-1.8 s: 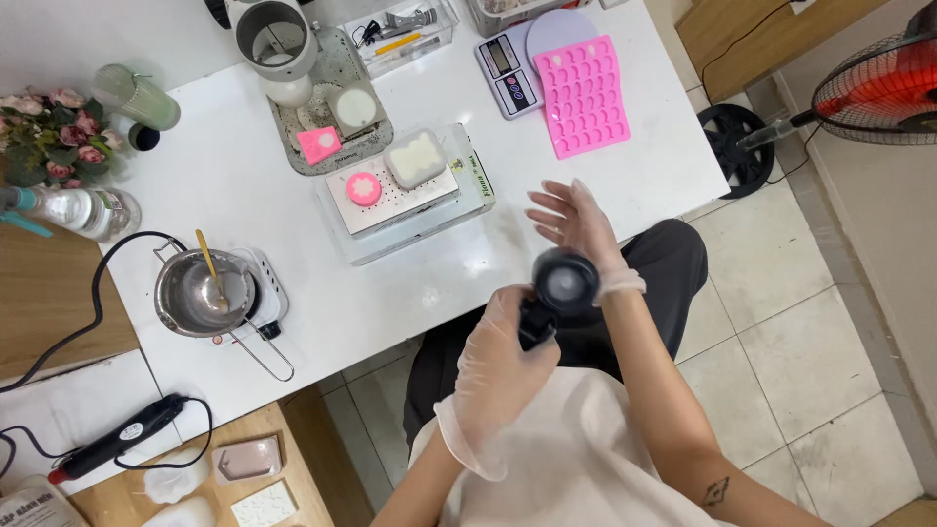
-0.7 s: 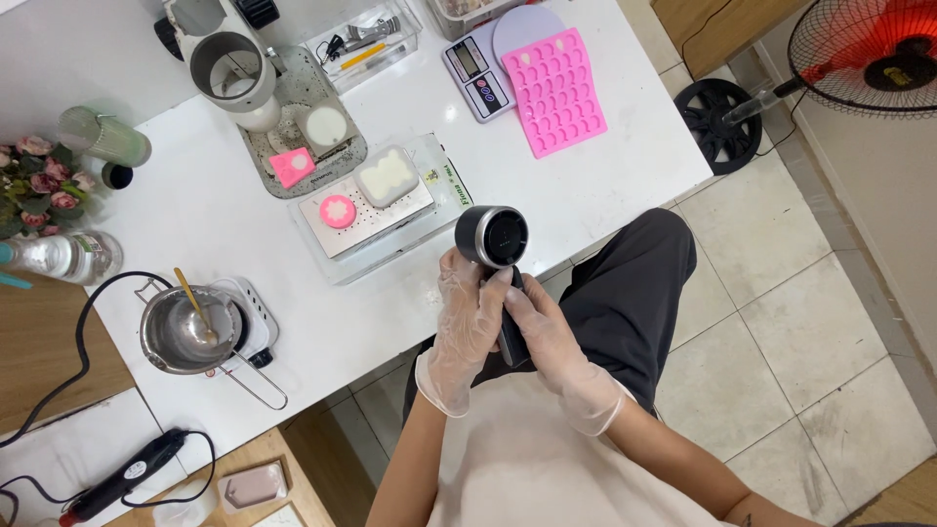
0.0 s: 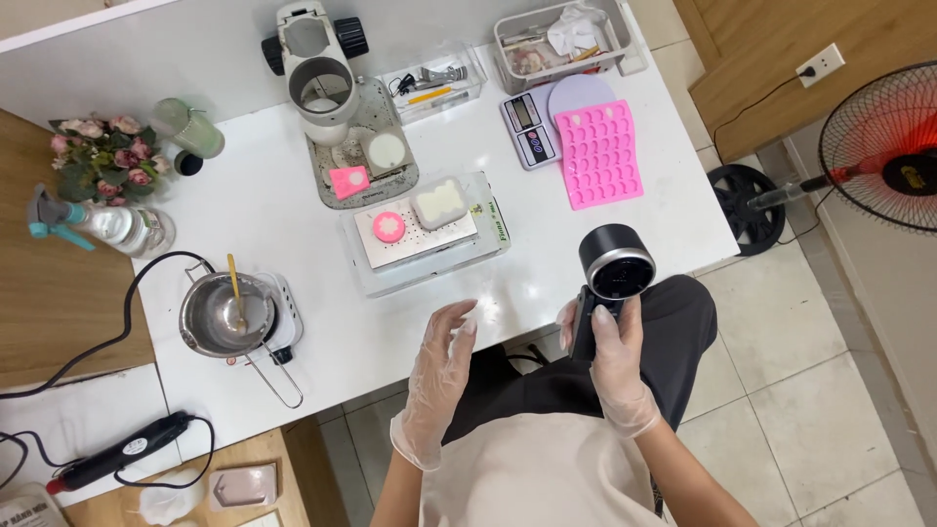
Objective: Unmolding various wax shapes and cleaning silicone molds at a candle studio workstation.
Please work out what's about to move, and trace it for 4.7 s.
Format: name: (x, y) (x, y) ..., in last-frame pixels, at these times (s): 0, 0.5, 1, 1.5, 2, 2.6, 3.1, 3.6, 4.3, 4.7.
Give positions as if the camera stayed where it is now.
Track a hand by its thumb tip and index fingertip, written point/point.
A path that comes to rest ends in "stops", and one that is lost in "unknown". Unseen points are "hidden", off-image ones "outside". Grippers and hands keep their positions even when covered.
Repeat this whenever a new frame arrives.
black handheld fan: (608, 281) (582, 282) (577, 275) (548, 239) (544, 227) (544, 209) (538, 220) stops
translucent rectangular silicone mold: (438, 203) (438, 203) (438, 203) (438, 203) (438, 203) (438, 203) (438, 203) (480, 195) (511, 148) (604, 153)
white wax bear candle: (438, 202) (438, 202) (438, 202) (438, 202) (438, 202) (438, 202) (438, 202) (480, 194) (510, 146) (604, 150)
left hand: (472, 326)/(476, 305) (474, 320)/(479, 307) (472, 322)/(475, 309) (464, 329)/(459, 310) (453, 337)/(445, 307) (461, 272)/(427, 219) (486, 249)/(471, 176) (481, 239)/(492, 191) (540, 196)/(477, 142) (589, 192)/(515, 150)
right hand: (596, 309)/(592, 284) (573, 302)/(573, 291) (569, 293)/(572, 285) (540, 268)/(560, 247) (533, 248)/(558, 237) (535, 228)/(571, 208) (538, 248)/(540, 234) (534, 224)/(534, 220) (547, 189)/(532, 176) (588, 174)/(567, 172)

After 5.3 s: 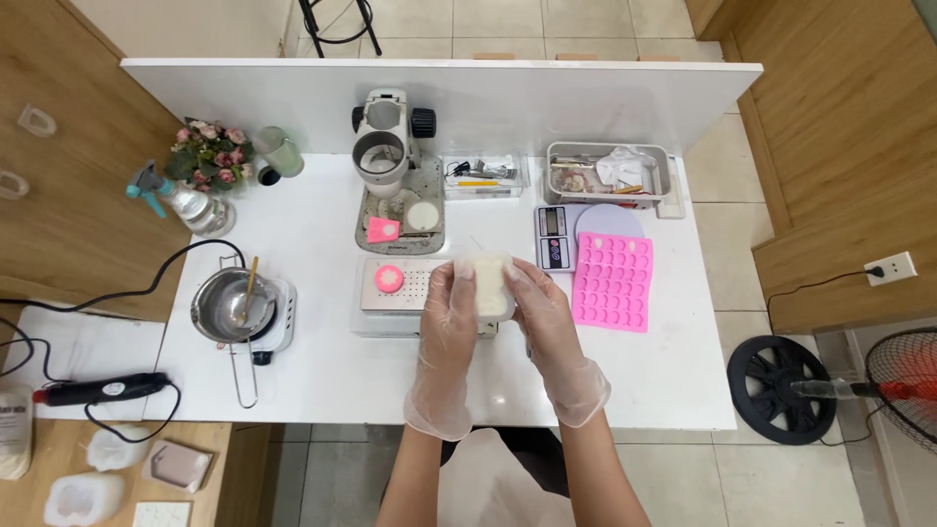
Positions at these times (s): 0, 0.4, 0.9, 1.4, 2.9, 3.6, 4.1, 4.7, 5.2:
translucent rectangular silicone mold: (488, 288) (378, 314) (261, 329) (261, 351) (295, 350) (337, 335) (351, 336) (348, 344) (339, 365)
white wax bear candle: (488, 285) (377, 312) (257, 328) (259, 350) (293, 347) (335, 332) (349, 335) (345, 343) (332, 364)
left hand: (465, 266)/(474, 263) (398, 275)/(415, 275) (311, 287)/(340, 289) (302, 306)/(328, 303) (327, 297)/(362, 305) (340, 293)/(373, 315) (357, 291)/(388, 312) (370, 296)/(402, 315) (359, 314)/(390, 333)
right hand: (512, 272)/(503, 262) (454, 278)/(452, 270) (385, 287)/(394, 281) (372, 274)/(394, 268) (408, 285)/(399, 287) (450, 285)/(444, 275) (452, 286)/(437, 291) (449, 298)/(436, 308) (446, 326)/(433, 304)

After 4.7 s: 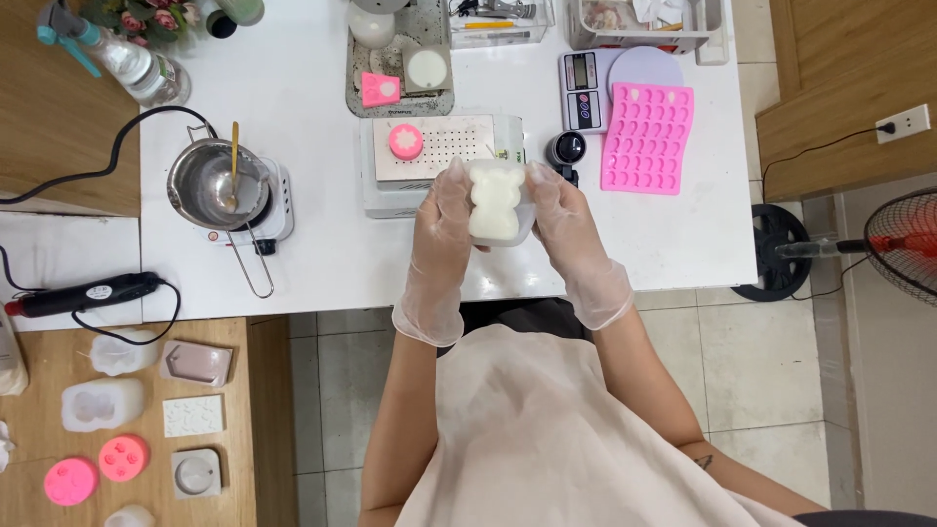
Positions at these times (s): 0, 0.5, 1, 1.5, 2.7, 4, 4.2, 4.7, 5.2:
translucent rectangular silicone mold: (498, 205) (503, 227) (517, 241) (516, 231) (519, 229) (516, 260) (518, 266) (522, 272) (516, 234)
white wax bear candle: (495, 203) (496, 226) (510, 237) (511, 225) (504, 225) (512, 235) (514, 244) (526, 250) (541, 257)
left hand: (450, 164)/(479, 188) (443, 185)/(472, 208) (460, 193)/(484, 217) (477, 188)/(489, 206) (462, 177)/(487, 199) (482, 207)/(502, 220) (478, 214)/(499, 227) (486, 220)/(504, 242) (507, 218)/(502, 238)
right hand: (539, 164)/(514, 179) (542, 196)/(516, 173) (540, 220)/(522, 190) (536, 219)/(514, 194) (527, 252)/(516, 213) (520, 254)/(542, 178) (524, 263)/(527, 198) (533, 268)/(537, 205) (524, 270)/(524, 219)

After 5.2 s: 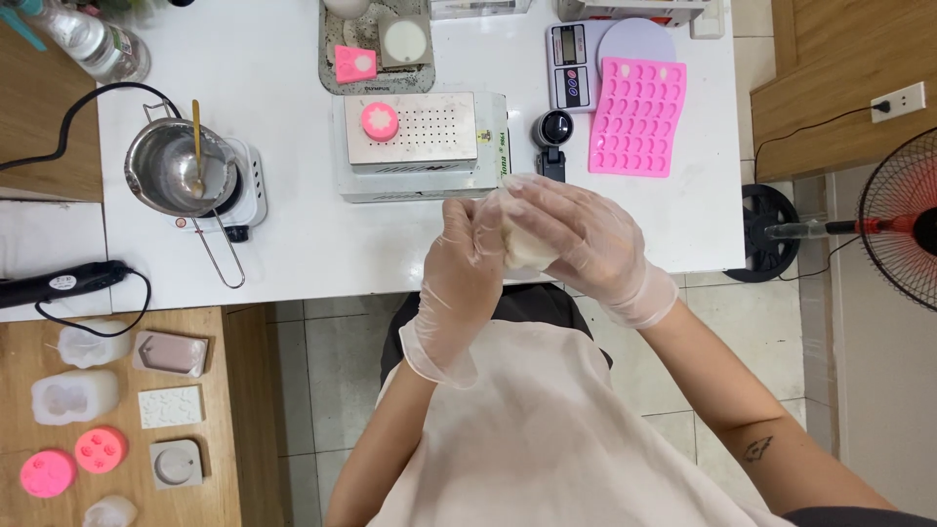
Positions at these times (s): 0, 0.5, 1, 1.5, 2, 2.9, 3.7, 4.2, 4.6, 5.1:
translucent rectangular silicone mold: (501, 220) (504, 232) (512, 240) (493, 242) (459, 255) (472, 263) (442, 234) (471, 263) (489, 241) (515, 64)
white wax bear candle: (527, 244) (536, 283) (540, 299) (653, 284) (602, 178) (601, 181) (592, 231) (600, 211) (606, 210) (638, 189)
left hand: (491, 201)/(487, 222) (496, 224)/(496, 234) (503, 223)/(507, 240) (461, 208)/(474, 223) (426, 228)/(445, 241) (451, 238)/(458, 251) (409, 222)/(422, 228) (444, 242)/(460, 256) (469, 220)/(476, 232) (507, 23)/(492, 37)
right hand: (509, 258)/(509, 204) (546, 294)/(525, 277) (549, 318)/(531, 303) (627, 274)/(635, 237) (681, 171)/(606, 156) (641, 176)/(616, 159) (622, 228)/(596, 230) (627, 212)/(606, 212) (619, 208)/(610, 190) (622, 191)/(640, 175)

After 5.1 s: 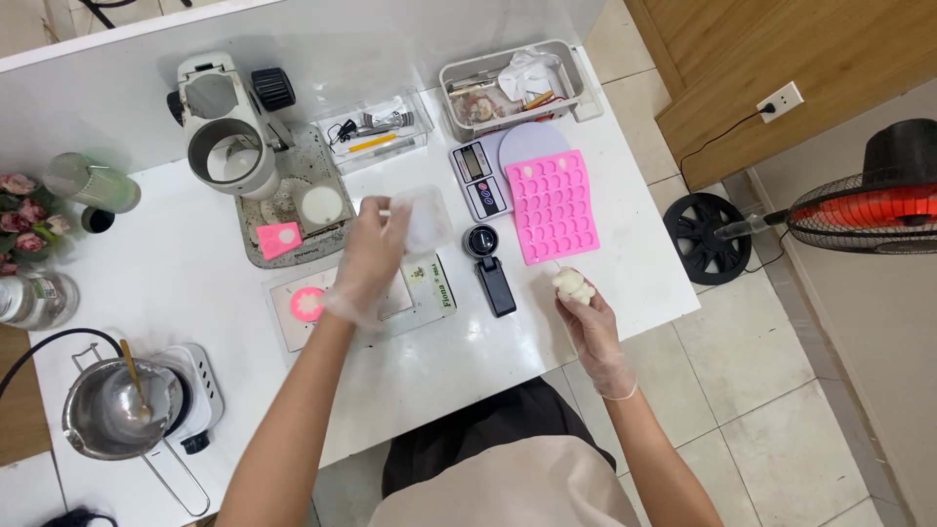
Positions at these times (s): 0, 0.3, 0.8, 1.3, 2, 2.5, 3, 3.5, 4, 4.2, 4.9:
translucent rectangular silicone mold: (420, 221) (428, 173) (414, 177) stops
white wax bear candle: (574, 287) (585, 261) (602, 233) (650, 241) (560, 170) (513, 168) stops
pink multi-cavity silicone sheet mold: (553, 206) (553, 206) (553, 206) (547, 199) (554, 283) (546, 283) (539, 285) stops
round white silicone mold: (256, 181) (256, 181) (256, 181) (256, 181) (256, 181) (256, 181) (256, 181) (256, 181) (256, 181) (267, 171) (277, 160)
left hand: (400, 196)/(393, 201) (419, 158)/(412, 169) (424, 163)/(389, 155) (560, 222)/(528, 217) (554, 303)/(549, 297) (568, 339)/(554, 319) (531, 342)/(535, 325) (182, 323)/(177, 300) (273, 220)/(253, 210) (281, 200)/(231, 180) (283, 192)/(226, 143)
right hand: (559, 297)/(572, 271) (573, 269)/(580, 256) (604, 233)/(596, 232) (668, 240)/(646, 247) (540, 183)/(561, 168) (496, 181)/(521, 161) (508, 180)/(541, 153) (537, 244)/(545, 229) (545, 229)/(557, 217) (527, 227)/(539, 211) (448, 290)/(442, 259)

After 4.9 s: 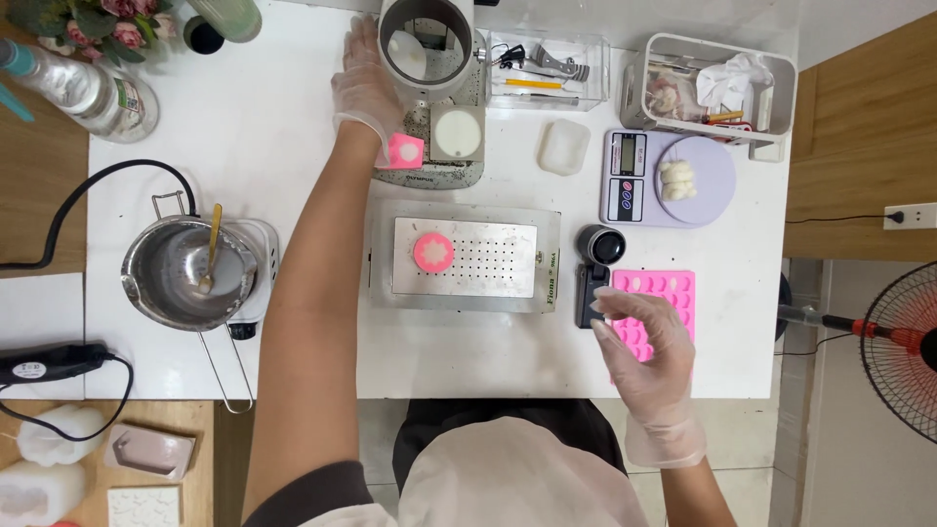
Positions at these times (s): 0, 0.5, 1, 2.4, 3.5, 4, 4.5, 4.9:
round white silicone mold: (401, 59) (393, 72) (327, 166) outside outside outside (666, 512) outside
left hand: (397, 101)/(360, 17) (408, 88)/(369, 52) (376, 192)/(296, 135) outside/(619, 473) outside outside/(672, 517) (712, 514)/(660, 463) (726, 521)/(671, 481)
right hand: (595, 328)/(610, 296) (608, 342)/(613, 313) (639, 348)/(629, 320) outside/(673, 467) outside/(719, 521) (761, 524)/(705, 502) (745, 495)/(690, 480) outside/(697, 483)

